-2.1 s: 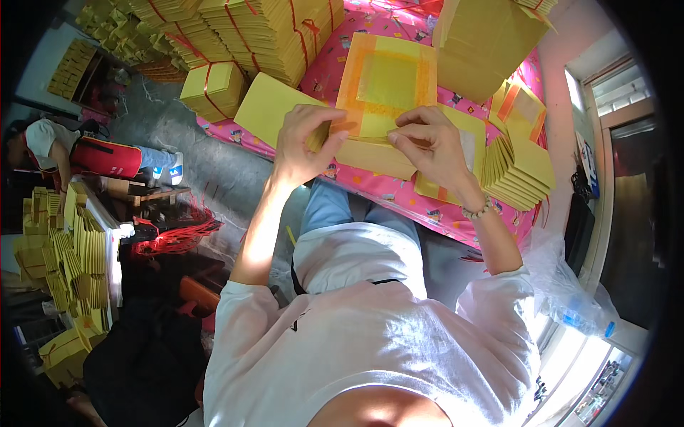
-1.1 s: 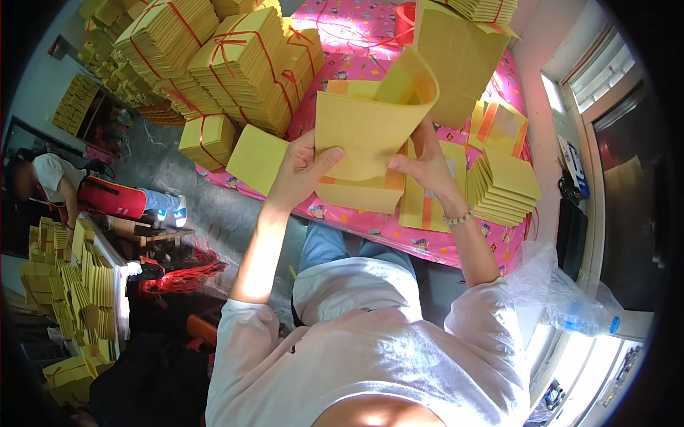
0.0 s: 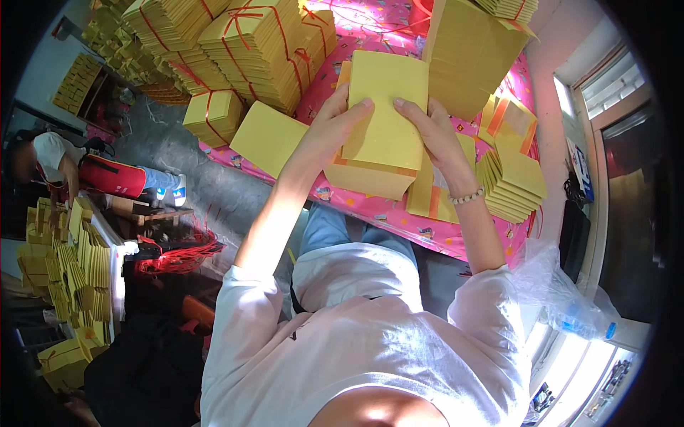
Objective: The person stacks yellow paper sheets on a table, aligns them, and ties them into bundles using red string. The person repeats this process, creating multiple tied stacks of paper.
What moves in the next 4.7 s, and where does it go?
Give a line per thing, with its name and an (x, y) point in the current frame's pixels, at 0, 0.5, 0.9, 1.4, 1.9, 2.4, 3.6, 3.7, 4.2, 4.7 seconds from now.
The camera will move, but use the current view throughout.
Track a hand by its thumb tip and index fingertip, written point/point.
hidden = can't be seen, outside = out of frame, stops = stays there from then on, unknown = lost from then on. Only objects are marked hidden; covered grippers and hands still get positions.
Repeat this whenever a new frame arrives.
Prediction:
yellow paper sheet with gold foil: (386, 109) (387, 109) (386, 116) (394, 126) (368, 154) (347, 166) (253, 196) (249, 180) (272, 137) (282, 136)
left hand: (371, 100)/(375, 86) (369, 102)/(373, 92) (373, 106)/(373, 90) (374, 128)/(369, 110) (343, 150)/(341, 135) (322, 164)/(320, 153) (236, 206)/(237, 193) (236, 193)/(232, 178) (263, 142)/(260, 137) (268, 153)/(256, 158)
right hand: (398, 100)/(393, 94) (395, 102)/(392, 92) (396, 112)/(395, 97) (400, 132)/(399, 117) (388, 130)/(384, 120) (376, 125)/(372, 127) (284, 201)/(299, 193) (277, 186)/(291, 178) (294, 131)/(306, 114) (298, 136)/(303, 127)

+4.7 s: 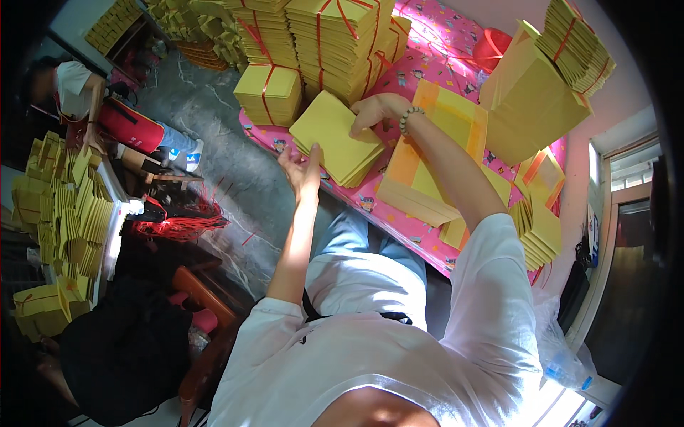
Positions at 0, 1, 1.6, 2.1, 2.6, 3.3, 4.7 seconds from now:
stack of folded yellow papers: (338, 141) (317, 169) (382, 133) (496, 147) (532, 154) (512, 143) (508, 143)
left hand: (315, 146)/(299, 147) (303, 171)/(312, 168) (335, 156)/(333, 119) (435, 171)/(424, 101) (443, 165)/(423, 102) (445, 165)/(427, 103) (435, 169)/(421, 111)
right hand: (353, 138)/(356, 129) (333, 170)/(333, 152) (394, 178)/(410, 69) (451, 184)/(494, 116) (492, 183)/(551, 105) (487, 192)/(532, 108) (484, 183)/(509, 159)

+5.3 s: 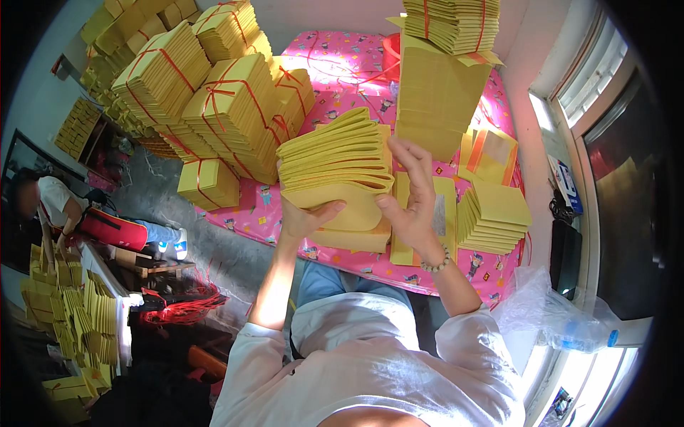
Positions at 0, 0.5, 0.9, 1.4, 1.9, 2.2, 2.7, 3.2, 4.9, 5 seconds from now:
stack of folded yellow papers: (338, 169) (338, 169) (340, 168) (339, 171) (342, 167) (345, 168) (332, 174) (346, 165) (435, 175) (445, 175)
left hand: (343, 205)/(314, 162) (345, 205)/(321, 161) (345, 203)/(312, 157) (346, 204)/(325, 164) (346, 202)/(321, 157) (347, 205)/(317, 159) (352, 204)/(316, 152) (353, 200)/(319, 157) (429, 173)/(411, 148) (440, 172)/(419, 146)
right hand: (371, 198)/(390, 146) (375, 195)/(388, 139) (415, 151)/(401, 115) (396, 137)/(376, 114) (408, 144)/(387, 100) (386, 137)/(362, 98) (319, 185)/(311, 121) (387, 109)/(361, 106) (456, 187)/(459, 139) (466, 184)/(466, 139)

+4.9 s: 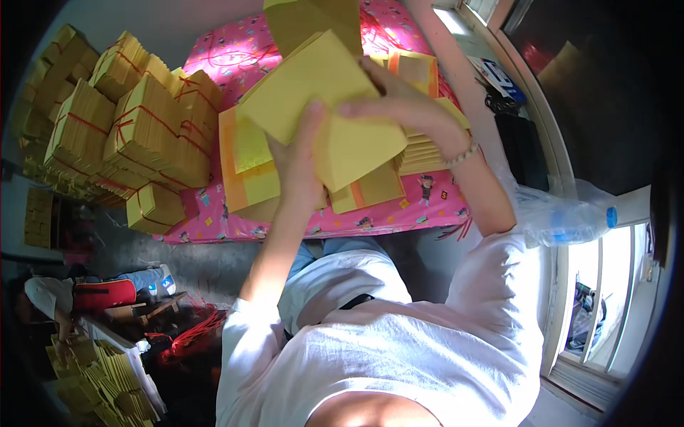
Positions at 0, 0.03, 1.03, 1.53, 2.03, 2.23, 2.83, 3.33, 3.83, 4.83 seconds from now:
stack of folded yellow papers: (324, 110) (334, 106) (450, 106) (445, 124) (439, 130) (439, 130) (438, 127) (445, 119) (407, 121) (369, 133)
stack of folded yellow papers: (425, 153) (425, 153) (425, 153) (425, 153) (425, 153) (425, 153) (425, 153) (424, 140) (384, 147) hidden
left hand: (312, 110)/(295, 96) (323, 104)/(303, 91) (444, 192)/(448, 155) (442, 192)/(447, 163) (440, 192)/(445, 164) (441, 193)/(445, 164) (441, 186)/(422, 177) (427, 155)/(425, 153) (356, 138)/(369, 139) (320, 143)/(322, 130)
right hand: (342, 111)/(340, 68) (352, 104)/(348, 64) (453, 93)/(434, 82) (448, 114)/(425, 107) (440, 119)/(427, 114) (440, 118)/(429, 113) (439, 116)/(428, 111) (446, 100)/(438, 105) (419, 96)/(410, 104) (409, 103)/(389, 109)

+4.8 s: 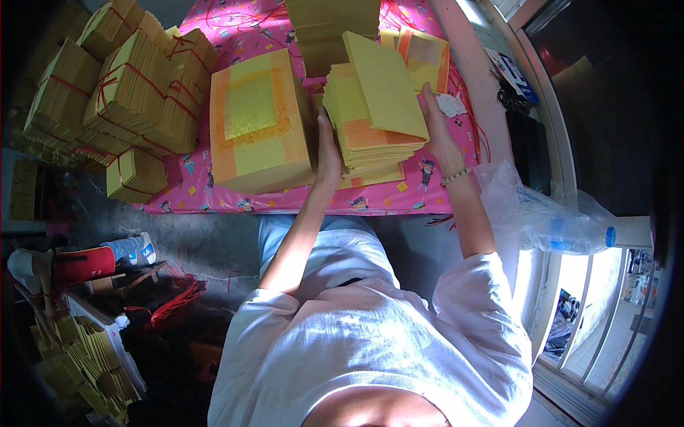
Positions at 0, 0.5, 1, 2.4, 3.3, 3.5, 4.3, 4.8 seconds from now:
red string: hidden hidden hidden hidden hidden hidden (464, 90) (490, 63)
left hand: (323, 113)/(325, 100) (319, 120)/(326, 102) (314, 123)/(323, 111) (312, 117)/(322, 106) (322, 148)/(330, 141) (326, 150)/(334, 134) (356, 153)/(347, 117) (354, 149)/(355, 122)
right hand: (425, 83)/(399, 87) (416, 109)/(395, 110) (414, 105)/(393, 105) (413, 95)/(393, 92) (413, 129)/(399, 122) (430, 127)/(415, 115) (467, 107)/(470, 105) (522, 84)/(513, 80)

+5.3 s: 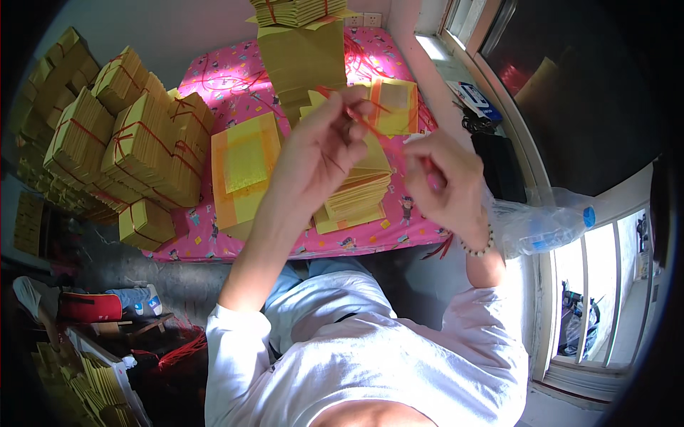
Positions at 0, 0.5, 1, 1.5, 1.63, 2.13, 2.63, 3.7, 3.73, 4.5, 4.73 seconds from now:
stack of folded yellow papers: (358, 176) (358, 176) (358, 176) (358, 176) (358, 176) (339, 162) (340, 162) (337, 159) (337, 159) (341, 160) (348, 157)
red string: (379, 132) (371, 101) (346, 118) (343, 149) (345, 149) (344, 149) (346, 150) (347, 153) (347, 154) (350, 154) (360, 151)
left hand: (328, 96)/(363, 93) (325, 58)/(349, 57) (286, 115)/(301, 114) (301, 157)/(298, 161) (306, 161)/(301, 165) (304, 165)/(310, 168) (306, 168)/(312, 162) (307, 176)/(313, 166) (307, 177)/(313, 167) (312, 179)/(323, 177) (315, 180)/(324, 175)
right hand: (415, 156)/(411, 145) (381, 110)/(378, 101) (390, 110)/(383, 117) (380, 133)/(374, 142) (379, 139)/(372, 146) (376, 147)/(367, 152) (376, 153)/(367, 154) (380, 159)/(372, 159) (380, 159)/(372, 159) (383, 159)/(375, 159) (387, 158)/(378, 157)

